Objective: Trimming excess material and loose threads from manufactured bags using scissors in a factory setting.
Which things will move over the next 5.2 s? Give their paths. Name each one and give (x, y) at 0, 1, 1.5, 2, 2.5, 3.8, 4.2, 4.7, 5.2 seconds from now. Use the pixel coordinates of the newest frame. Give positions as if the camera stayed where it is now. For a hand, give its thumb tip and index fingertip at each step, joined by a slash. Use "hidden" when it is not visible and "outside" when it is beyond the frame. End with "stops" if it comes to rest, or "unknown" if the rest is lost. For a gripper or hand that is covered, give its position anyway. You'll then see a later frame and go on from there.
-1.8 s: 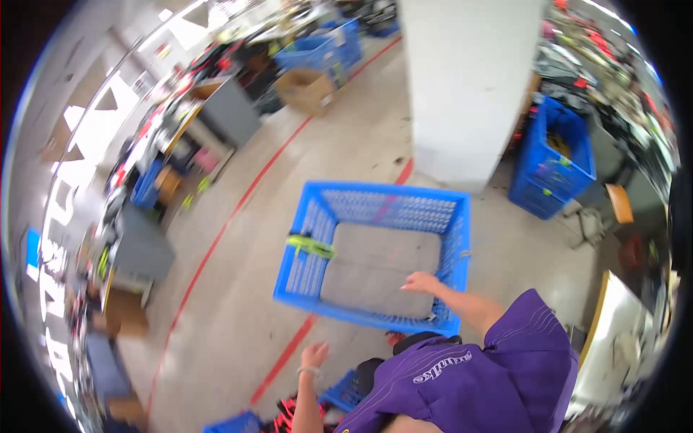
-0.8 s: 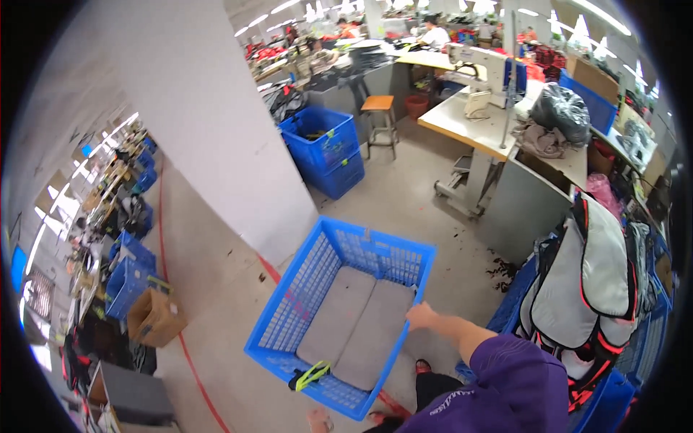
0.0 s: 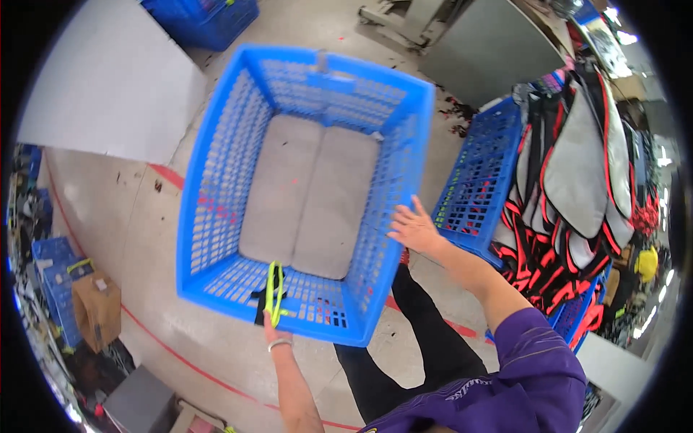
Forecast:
empty blue crate with neon green strap: (306, 197) (541, 69) stops
blue crate piled with bags: (525, 200) (525, 200) (525, 200) (525, 200) (525, 200) (525, 200) (525, 200) (534, 220) (499, 194)
left hand: (263, 311)/(274, 306) (344, 284)/(337, 282) (563, 253)/(555, 241) (632, 212)/(631, 184) (609, 217)/(607, 198) (606, 168)/(610, 159) (622, 183)/(619, 183) (614, 170)/(616, 171) (610, 175)/(610, 175)
right hand: (392, 236)/(398, 228) (448, 385)/(447, 386) (445, 417)/(441, 416) (552, 369)/(551, 364) (586, 311)/(580, 309) (590, 120)/(579, 112) (613, 167)/(610, 155) (589, 147)/(583, 151) (566, 161)/(565, 162)

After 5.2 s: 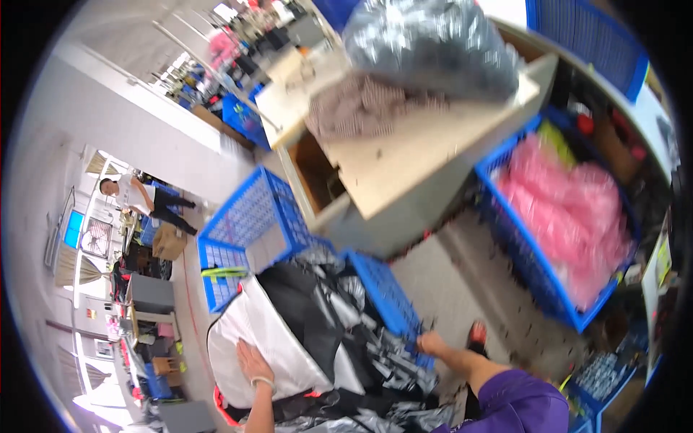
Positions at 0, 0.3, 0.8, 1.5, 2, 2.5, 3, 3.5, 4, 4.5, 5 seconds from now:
blue crate piled with bags: (352, 341) (347, 341) (342, 333) (334, 338) (343, 350) (358, 357) (414, 350) (438, 360) (396, 354) (420, 355) (423, 365)
silver and black bag with red trim: (271, 352) (266, 358) (258, 375) (258, 373) (269, 401) (303, 415) (383, 389) (419, 394) (393, 353) (394, 331) (411, 309)
left hand: (254, 349)/(240, 341) (252, 351)/(241, 351) (469, 377)/(464, 360) (464, 334)/(452, 342) (486, 338)/(480, 343) (521, 336)/(516, 339) (579, 286)/(574, 289) (569, 304)/(552, 299) outside (423, 416)/(429, 413) (442, 407)/(451, 398)
right hand: (417, 346)/(423, 347) (483, 350)/(489, 344) (470, 388)/(459, 375) (480, 328)/(469, 325) (499, 330)/(493, 331) (534, 332)/(523, 331) (587, 279)/(577, 274) (582, 282)/(567, 273) (434, 338)/(410, 318) (401, 261)/(378, 245) (438, 247)/(417, 219)

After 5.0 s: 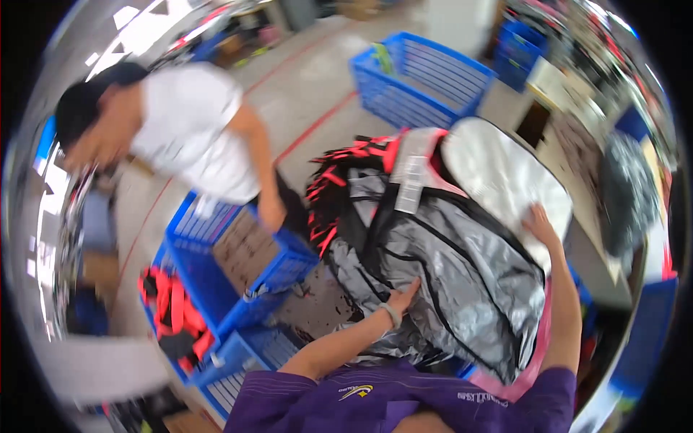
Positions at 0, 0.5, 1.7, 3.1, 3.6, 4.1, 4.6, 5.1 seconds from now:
blue crate piled with bags: (406, 260) (414, 259) (447, 278) (405, 257) (403, 238) (402, 235) (408, 228) (408, 230)
silver and black bag with red trim: (482, 222) (486, 218) (487, 216) (476, 220) (473, 204) (483, 216) (481, 218) (482, 222)
large scissors with green-wrapped handle: hidden hidden outside (530, 285) (526, 265) (494, 224) (495, 247) (485, 262)
left hand: (419, 280)/(403, 292) (400, 274)/(389, 289) (462, 220)/(471, 205) (490, 277)/(499, 252) (401, 177)/(402, 142) (408, 200)/(416, 166) (427, 172)/(444, 153) (425, 178)/(442, 172)
right hand: (524, 225)/(532, 206) (468, 243)/(493, 230) outside (529, 268)/(525, 274) (522, 260)/(519, 266) (497, 222)/(498, 233) (495, 238)/(497, 248) (493, 249)/(497, 256)

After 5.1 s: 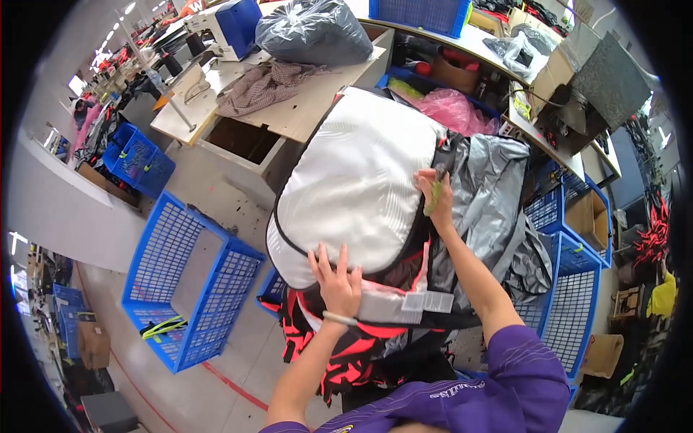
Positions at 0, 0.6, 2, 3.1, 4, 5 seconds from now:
blue crate piled with bags: (390, 276) (389, 236) (418, 219) (396, 240) stops
silver and black bag with red trim: (379, 195) (386, 163) (390, 150) (390, 161) (454, 140) (470, 153)
large scissors with green-wrapped handle: (436, 186) (445, 154) (424, 124) (443, 72) (530, 86) (497, 79)
left hand: (359, 270)/(345, 249) (385, 224)/(369, 203) (321, 200)/(316, 189) (429, 169)/(417, 154) (455, 130)/(439, 127) (444, 86)/(438, 83)
right hand: (422, 179)/(426, 174) (437, 143)/(436, 143) (422, 131)/(429, 129) (439, 76)/(442, 74) (525, 100)/(526, 88) (497, 84)/(494, 76)

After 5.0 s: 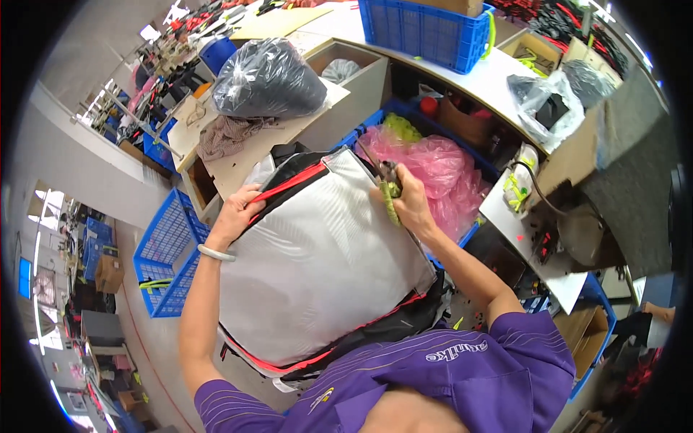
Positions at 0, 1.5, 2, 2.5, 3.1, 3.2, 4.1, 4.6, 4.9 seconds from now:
silver and black bag with red trim: (323, 265) (309, 240) (306, 236) (301, 240) (298, 258) (296, 260) (284, 258) stops
large scissors with green-wrapped handle: (386, 182) (330, 129) (322, 130) (314, 135) (278, 160) (275, 161) (201, 197) (199, 183) (244, 186)
left hand: (264, 206)/(268, 199) (260, 197)/(261, 211) (257, 202)/(258, 194) (260, 203)/(259, 191) (228, 258)/(226, 260) (225, 267)/(227, 269) (211, 236)/(209, 238) (210, 240)/(216, 243) (207, 247)/(214, 250)
right hand: (374, 193)/(387, 175) (348, 114)/(330, 106) (336, 136)/(325, 113) (333, 144)/(320, 120) (287, 167)/(283, 149) (286, 166)/(278, 149) (215, 217)/(214, 200) (212, 208)/(209, 186) (260, 199)/(246, 167)

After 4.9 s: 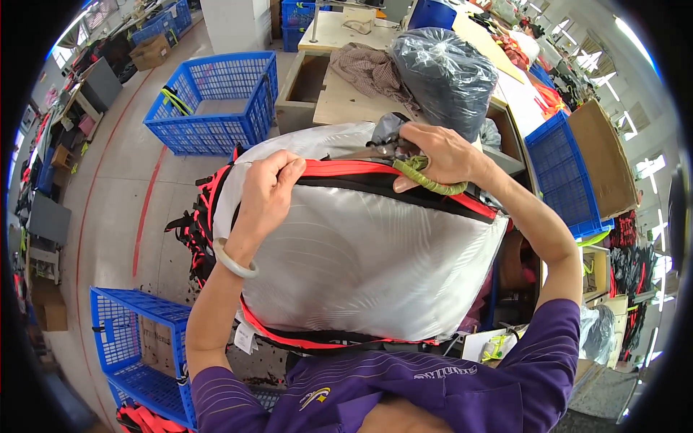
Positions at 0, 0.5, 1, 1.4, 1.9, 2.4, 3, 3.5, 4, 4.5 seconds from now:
silver and black bag with red trim: (363, 258) (361, 253) (354, 256) (353, 225) (372, 238) (428, 280) (381, 213) (377, 199) (373, 199) (357, 201)
large scissors with green-wrapped handle: (395, 158) (389, 162) (378, 153) (506, 257) (465, 292) (570, 263) (475, 162) (471, 162) (472, 168) (430, 162)
left hand: (302, 165)/(301, 172) (295, 164)/(294, 138) (294, 166)/(290, 138) (285, 150)/(287, 146) (348, 295)/(345, 291) (313, 229)/(321, 205) (350, 168)/(352, 157) (360, 170)/(357, 160) (356, 177)/(348, 172) (347, 190)/(342, 183)
right hand: (398, 188)/(412, 146) (395, 195)/(413, 157) (375, 187)/(401, 159) (487, 260)/(498, 254) (440, 300)/(452, 294) (489, 269)/(531, 246) (454, 169)/(473, 169) (473, 192)/(491, 156) (479, 190)/(491, 166) (442, 200)/(448, 155)

